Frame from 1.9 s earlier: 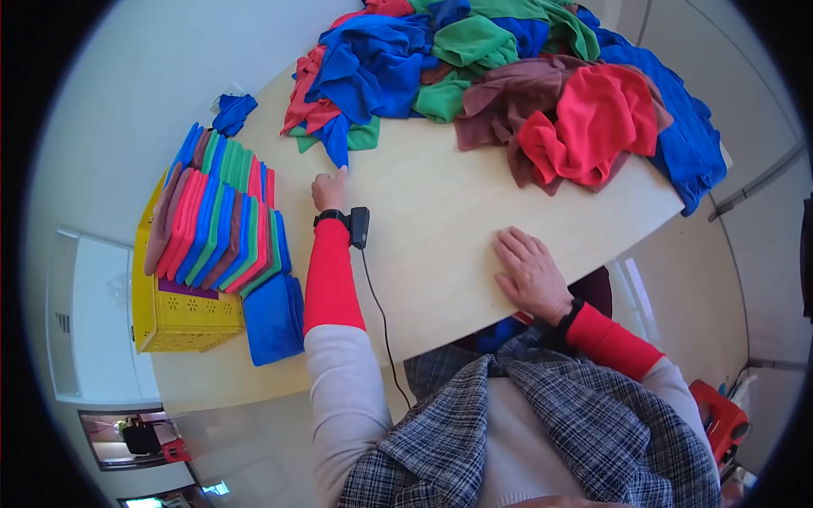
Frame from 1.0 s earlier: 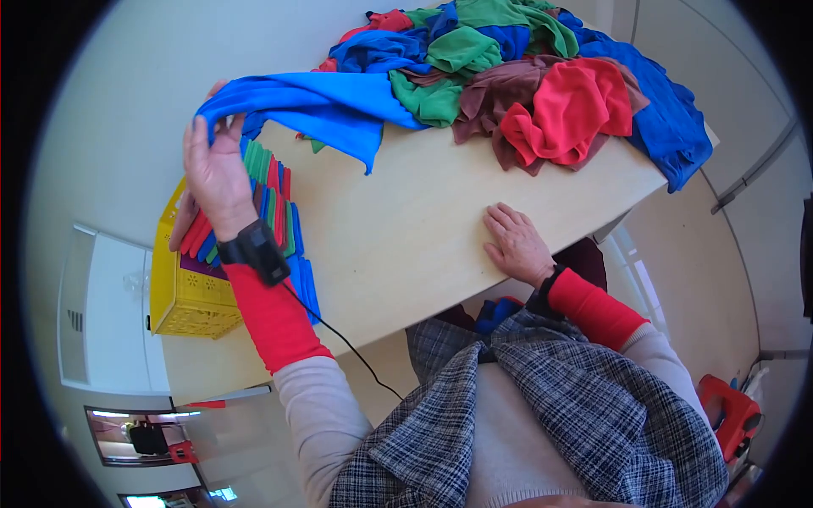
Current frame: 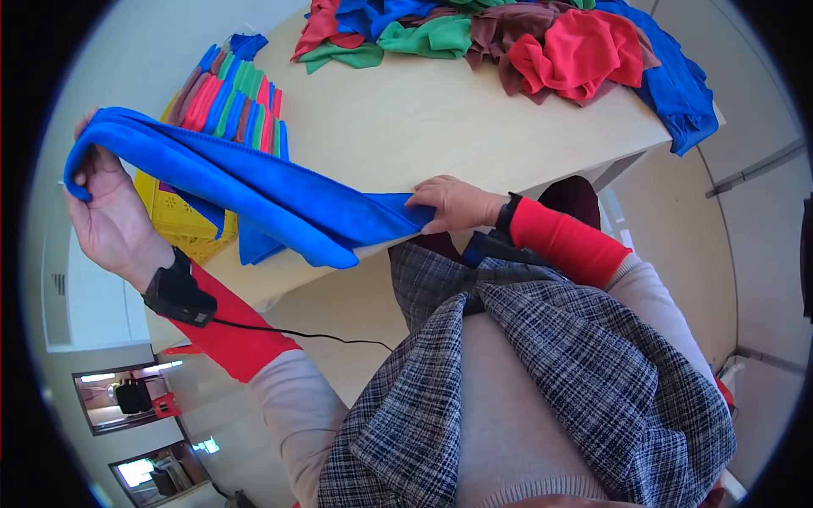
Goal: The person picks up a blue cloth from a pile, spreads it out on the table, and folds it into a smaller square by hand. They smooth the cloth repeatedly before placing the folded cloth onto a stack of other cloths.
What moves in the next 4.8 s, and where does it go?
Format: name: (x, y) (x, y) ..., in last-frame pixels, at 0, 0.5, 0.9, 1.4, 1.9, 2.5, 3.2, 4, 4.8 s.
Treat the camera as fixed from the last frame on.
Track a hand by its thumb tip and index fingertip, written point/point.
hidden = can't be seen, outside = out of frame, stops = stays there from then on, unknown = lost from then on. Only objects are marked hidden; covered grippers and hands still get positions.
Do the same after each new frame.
blue cloth: (254, 193) (303, 180) (418, 109) (430, 108) (425, 125) (419, 105) (436, 82) (402, 175) (417, 197)
left hand: (65, 178)/(81, 171) (68, 215)/(82, 188) (182, 177)/(186, 174) (169, 195)/(172, 184) (186, 178)/(188, 169) (185, 181)/(187, 174) (194, 193)/(196, 181) (316, 173)/(324, 167) (394, 171)/(389, 135)
right hand: (425, 232)/(411, 211) (484, 112)/(479, 109) (622, 46)/(616, 41) (644, 23)/(632, 17) (628, 22)/(616, 18) (630, 25)/(623, 26) (662, 34)/(650, 29) (474, 150)/(463, 139) (405, 171)/(372, 158)

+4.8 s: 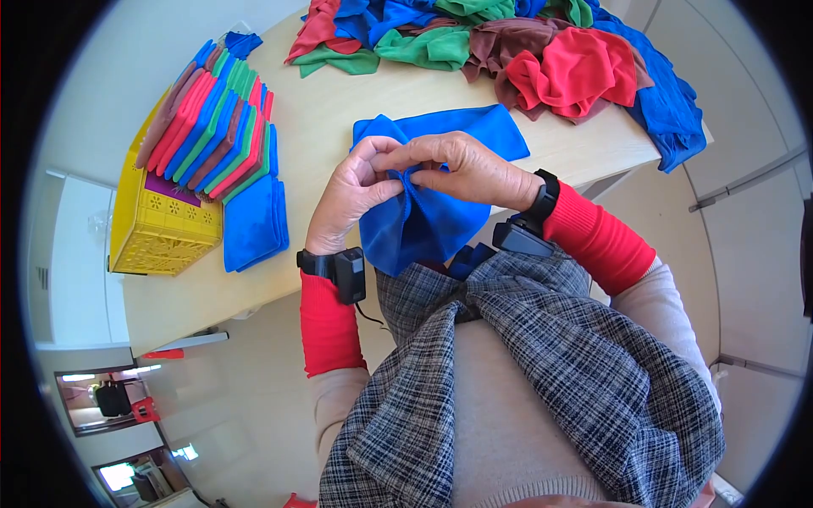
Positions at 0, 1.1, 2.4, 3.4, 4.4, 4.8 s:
blue cloth: (426, 210) (421, 153) (438, 96) (379, 78) (397, 154) (397, 156)
left hand: (403, 183)/(399, 147) (402, 262)/(401, 240) (192, 201)/(185, 181) (242, 99)/(240, 91) (339, 228)/(334, 223) (330, 222)/(326, 217)
right hand: (414, 184)/(384, 169) (409, 57)/(396, 51) outside (482, 96)/(465, 77) (493, 156)/(488, 149) (496, 154)/(490, 150)

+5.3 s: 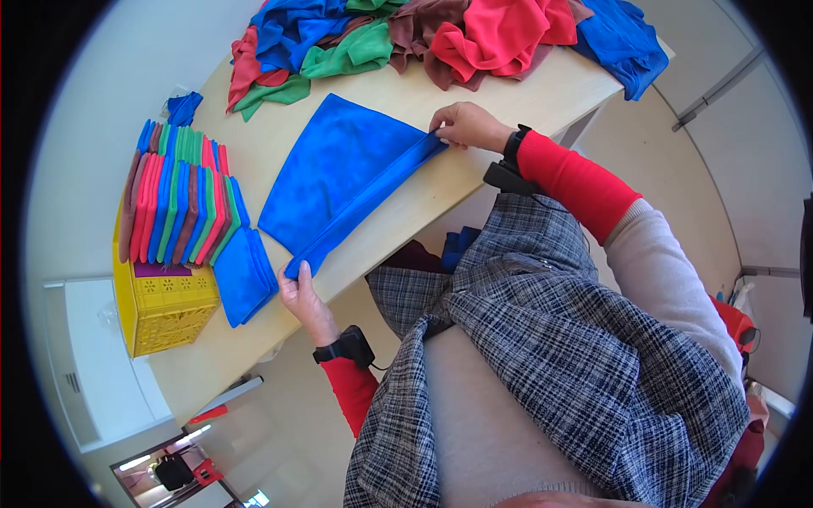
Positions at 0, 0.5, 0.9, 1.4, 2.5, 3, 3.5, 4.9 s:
blue cloth: (343, 178) (343, 178) (338, 177) (323, 186) (275, 239) (278, 234) (294, 233) (371, 172)
left hand: (302, 264)/(299, 261) (308, 267)/(305, 263) (299, 265)/(295, 262) (291, 264)/(282, 260) (142, 300)/(130, 287) (144, 301)/(139, 286) (141, 306)/(136, 290) (331, 279)/(327, 274)
right hand: (443, 133)/(435, 129) (447, 144)/(432, 136) (446, 151)/(426, 140) (432, 149)/(429, 144) (385, 91)/(363, 73) (388, 142)/(357, 126) (391, 135)/(389, 121) (480, 169)/(478, 165)

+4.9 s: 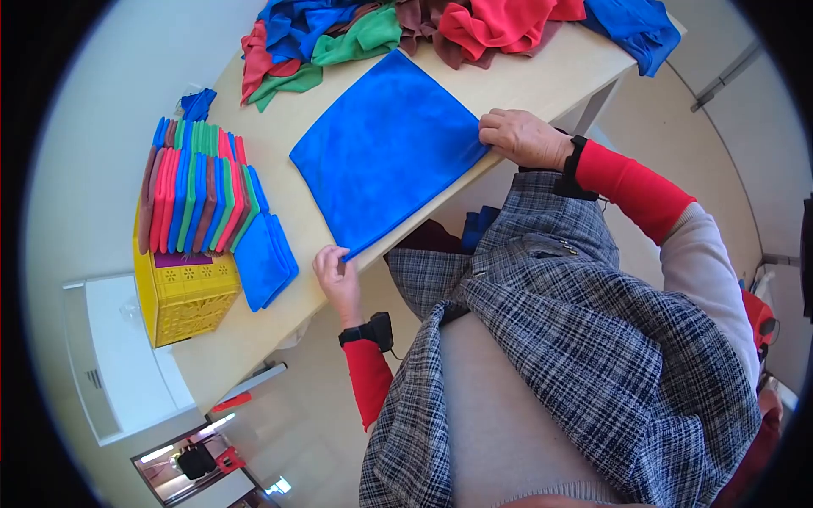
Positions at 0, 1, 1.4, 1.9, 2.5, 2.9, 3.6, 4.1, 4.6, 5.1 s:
left hand: (350, 259)/(347, 254) (370, 208)/(345, 191) unknown
right hand: (494, 145)/(492, 140) (420, 158)/(417, 123) (457, 125)/(456, 93) (377, 130)/(373, 101) (350, 129)/(344, 104) (350, 119)/(347, 97) unknown

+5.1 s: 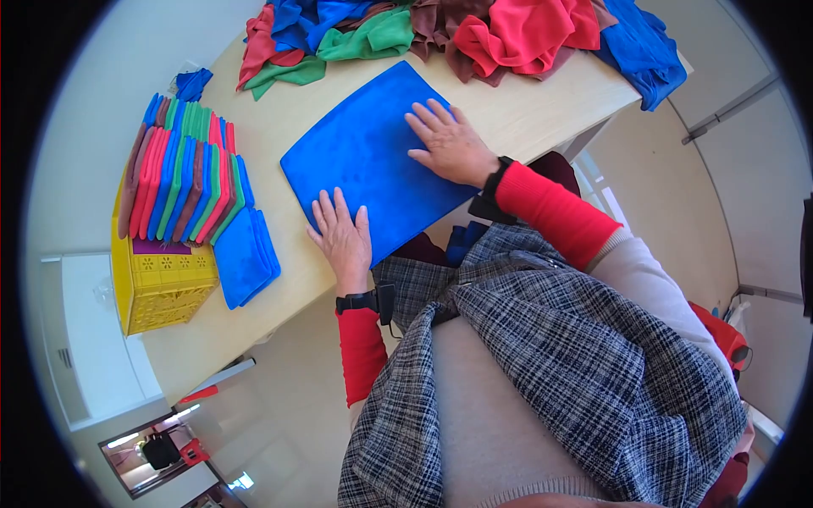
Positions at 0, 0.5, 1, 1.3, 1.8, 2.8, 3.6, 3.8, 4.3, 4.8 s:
blue cloth: (379, 163) (379, 163) (387, 183) (379, 191) (363, 175) (361, 183) (366, 177) (377, 186) stops
left hand: (360, 209)/(331, 192) (369, 240)/(342, 213) (353, 285)/(353, 269) (329, 289)/(325, 281) (303, 198)/(300, 201) (313, 237)/(293, 222) (397, 228)/(383, 197) (391, 227)/(374, 196) (376, 198)/(352, 174) (336, 207)/(308, 195)

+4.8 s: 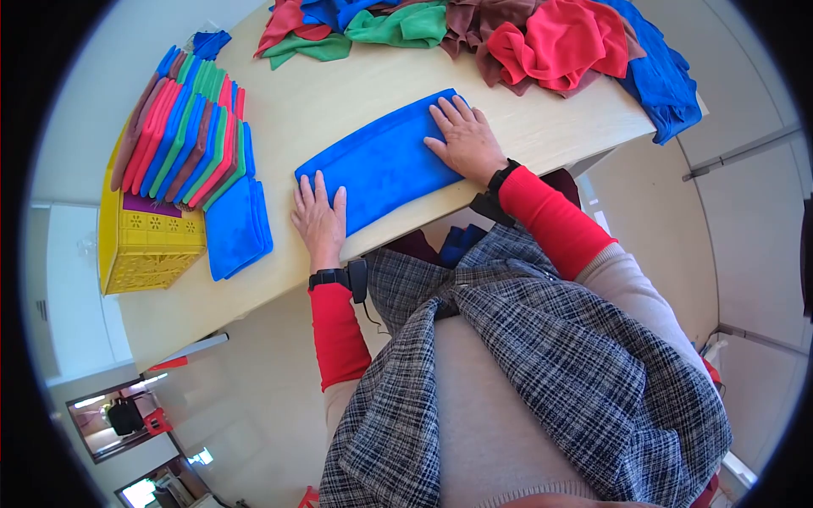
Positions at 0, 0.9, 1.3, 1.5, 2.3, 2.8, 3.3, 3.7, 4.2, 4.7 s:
blue cloth: (385, 163) (385, 163) (385, 163) (385, 163) (385, 163) (385, 163) (385, 163) (421, 183) (422, 184) (417, 177)
left hand: (342, 190)/(315, 173) (353, 203)/(324, 184) (398, 196)/(374, 168) (394, 200)/(373, 173) (409, 193)/(399, 169) (376, 182)/(358, 157) (339, 192)/(325, 175) (337, 198)/(329, 191) (334, 211)/(326, 203) (314, 197)/(308, 191)
right hand: (426, 140)/(435, 105) (457, 154)/(465, 121) (406, 183)/(402, 149) (414, 179)/(409, 145) unknown

